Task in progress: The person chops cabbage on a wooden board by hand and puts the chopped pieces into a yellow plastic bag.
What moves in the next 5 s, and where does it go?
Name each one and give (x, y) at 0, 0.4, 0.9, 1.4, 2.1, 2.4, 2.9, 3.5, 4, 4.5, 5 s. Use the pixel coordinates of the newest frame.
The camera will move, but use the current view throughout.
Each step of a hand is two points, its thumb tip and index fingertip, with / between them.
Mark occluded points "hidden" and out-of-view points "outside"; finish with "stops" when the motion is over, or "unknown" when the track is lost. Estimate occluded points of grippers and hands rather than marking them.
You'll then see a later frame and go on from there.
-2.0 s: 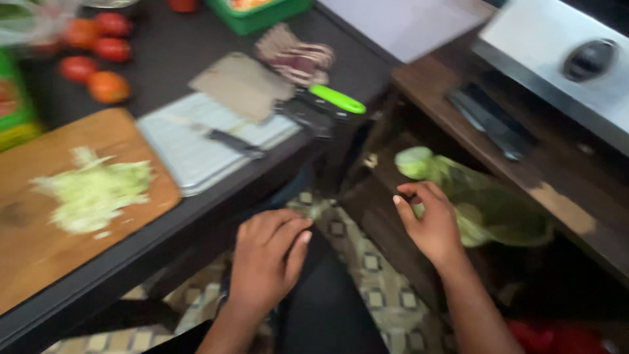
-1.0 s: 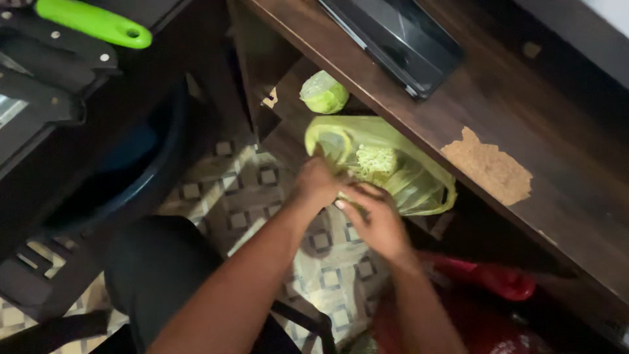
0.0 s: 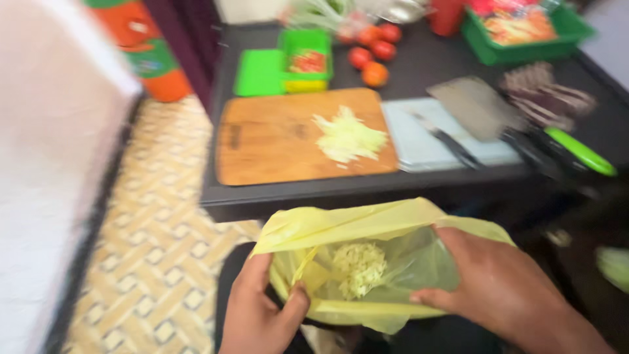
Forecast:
yellow plastic bag: (374, 262) (105, 167) (115, 142) (94, 146) (141, 132) (155, 111) (119, 138) (224, 55) (201, 103) (141, 134) (149, 148)
pile of chopped cabbage: (349, 138) (349, 138) (349, 138) (298, 153) (295, 146) (303, 115) (316, 114) (329, 105) (306, 68) (212, 126) (187, 145)
left hand: (299, 286)/(285, 229) (128, 256)/(73, 232) (172, 219)/(117, 187) (145, 236)/(72, 217) (170, 191)/(103, 152) (201, 174)/(149, 128) (172, 188)/(117, 154) (223, 92)/(197, 14) (196, 161)/(139, 104) (168, 170)/(70, 133) (155, 190)/(74, 150)
right hand: (417, 298)/(438, 229) (234, 153)/(196, 63) (289, 93)/(293, 81) (283, 173)/(282, 139) (284, 154)/(289, 144) (286, 117)/(295, 116) (306, 81)/(310, 90) (322, 69)/(324, 80) (309, 22)/(291, 40) (201, 91)/(201, 98) (215, 148)/(205, 128)

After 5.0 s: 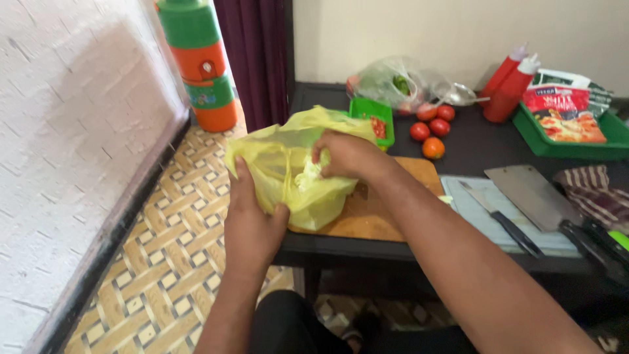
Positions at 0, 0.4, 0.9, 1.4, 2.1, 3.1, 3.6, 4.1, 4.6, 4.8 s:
pile of chopped cabbage: (313, 173) (326, 170) stops
left hand: (283, 205)/(235, 155) (345, 247)/(339, 215) (377, 218)/(379, 205) (370, 219)/(377, 201) (370, 213)/(376, 201) (359, 208)/(362, 198) (361, 211)/(365, 202) (364, 211)/(367, 203) (369, 221)/(369, 206) (325, 212)/(319, 190)
right hand: (322, 180)/(316, 161) (399, 160)/(389, 145) (398, 216)/(419, 194) (376, 192)/(377, 179) (395, 204)/(400, 185) (423, 200)/(417, 185) (418, 221)/(401, 207) (410, 223)/(404, 214) (427, 188)/(421, 180) (425, 161)/(416, 151)

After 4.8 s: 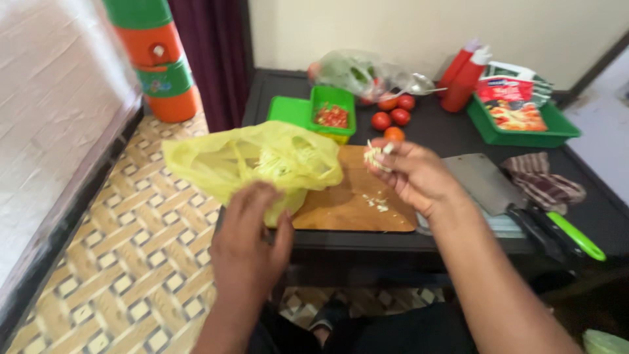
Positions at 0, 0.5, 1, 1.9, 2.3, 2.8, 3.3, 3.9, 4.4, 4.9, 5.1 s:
yellow plastic bag: (255, 167) (256, 173) (260, 172) (257, 185) stops
left hand: (284, 214)/(276, 192) (265, 256)/(266, 239) (278, 239)/(275, 214) (344, 257)/(340, 242) (339, 257)/(338, 243) (334, 260)/(335, 250) (337, 257)/(339, 247) (336, 257)/(339, 246) (337, 257)/(340, 244) (342, 259)/(336, 235) (341, 258)/(335, 237)
right hand: (383, 158)/(375, 149) (283, 151)/(277, 145) (299, 157)/(290, 142) (376, 198)/(366, 189) (365, 217)/(348, 204) (395, 197)/(384, 189) (409, 230)/(405, 222) (392, 237)/(393, 228) (390, 246)/(391, 238) (387, 205)/(388, 199) (385, 208)/(373, 203)

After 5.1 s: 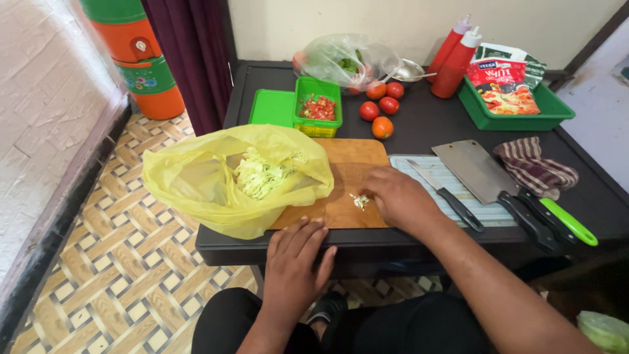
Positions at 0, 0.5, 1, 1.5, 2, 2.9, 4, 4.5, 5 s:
right hand: (376, 196)/(364, 190) (363, 197)/(353, 189) (372, 211)/(354, 201) (365, 214)/(360, 210) (366, 211)/(362, 210) (254, 165)/(250, 159) (375, 207)/(351, 194) (389, 208)/(380, 192) (364, 215)/(378, 199)

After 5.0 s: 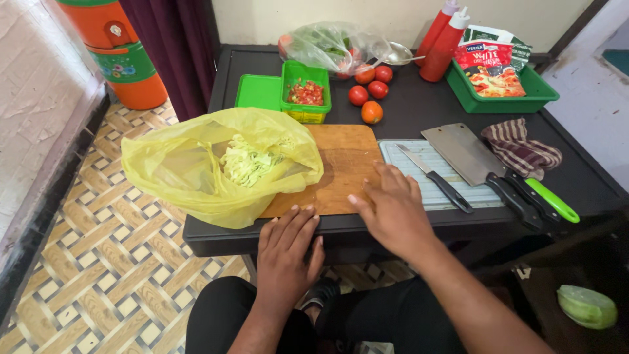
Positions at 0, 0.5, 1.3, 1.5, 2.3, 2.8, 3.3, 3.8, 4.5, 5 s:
yellow plastic bag: (223, 165) (223, 165) (223, 165) (223, 165) (223, 165) (223, 165) (223, 165) (263, 151) outside outside
pile of chopped cabbage: (248, 161) (248, 161) (248, 161) (248, 161) (248, 161) (248, 161) (248, 161) (257, 149) hidden hidden
left hand: (319, 239)/(316, 217) (319, 240)/(316, 217) (319, 240)/(315, 216) (320, 247)/(316, 223) (330, 233)/(321, 215) (309, 216)/(316, 212) (210, 153)/(181, 130) (194, 181)/(176, 135) outside/(601, 347) outside
right hand: (354, 200)/(367, 184) (388, 191)/(376, 178) (341, 216)/(354, 201) (360, 190)/(345, 189) (271, 137)/(265, 127) (345, 228)/(350, 194) (313, 199)/(311, 186) (342, 100)/(328, 75) outside outside

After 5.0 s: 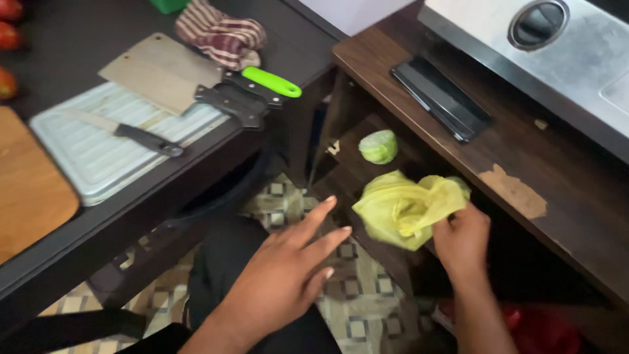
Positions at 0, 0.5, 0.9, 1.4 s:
yellow plastic bag: (408, 208) (426, 162) stops
half cabbage: (377, 147) (377, 147) (374, 141) (233, 233)
left hand: (328, 275)/(348, 230) (317, 263)/(325, 219) (287, 256)/(291, 216) (163, 259)/(200, 216)
right hand: (436, 209)/(439, 196) (393, 190)/(395, 178) (359, 153)/(395, 126) (218, 279)/(257, 193)

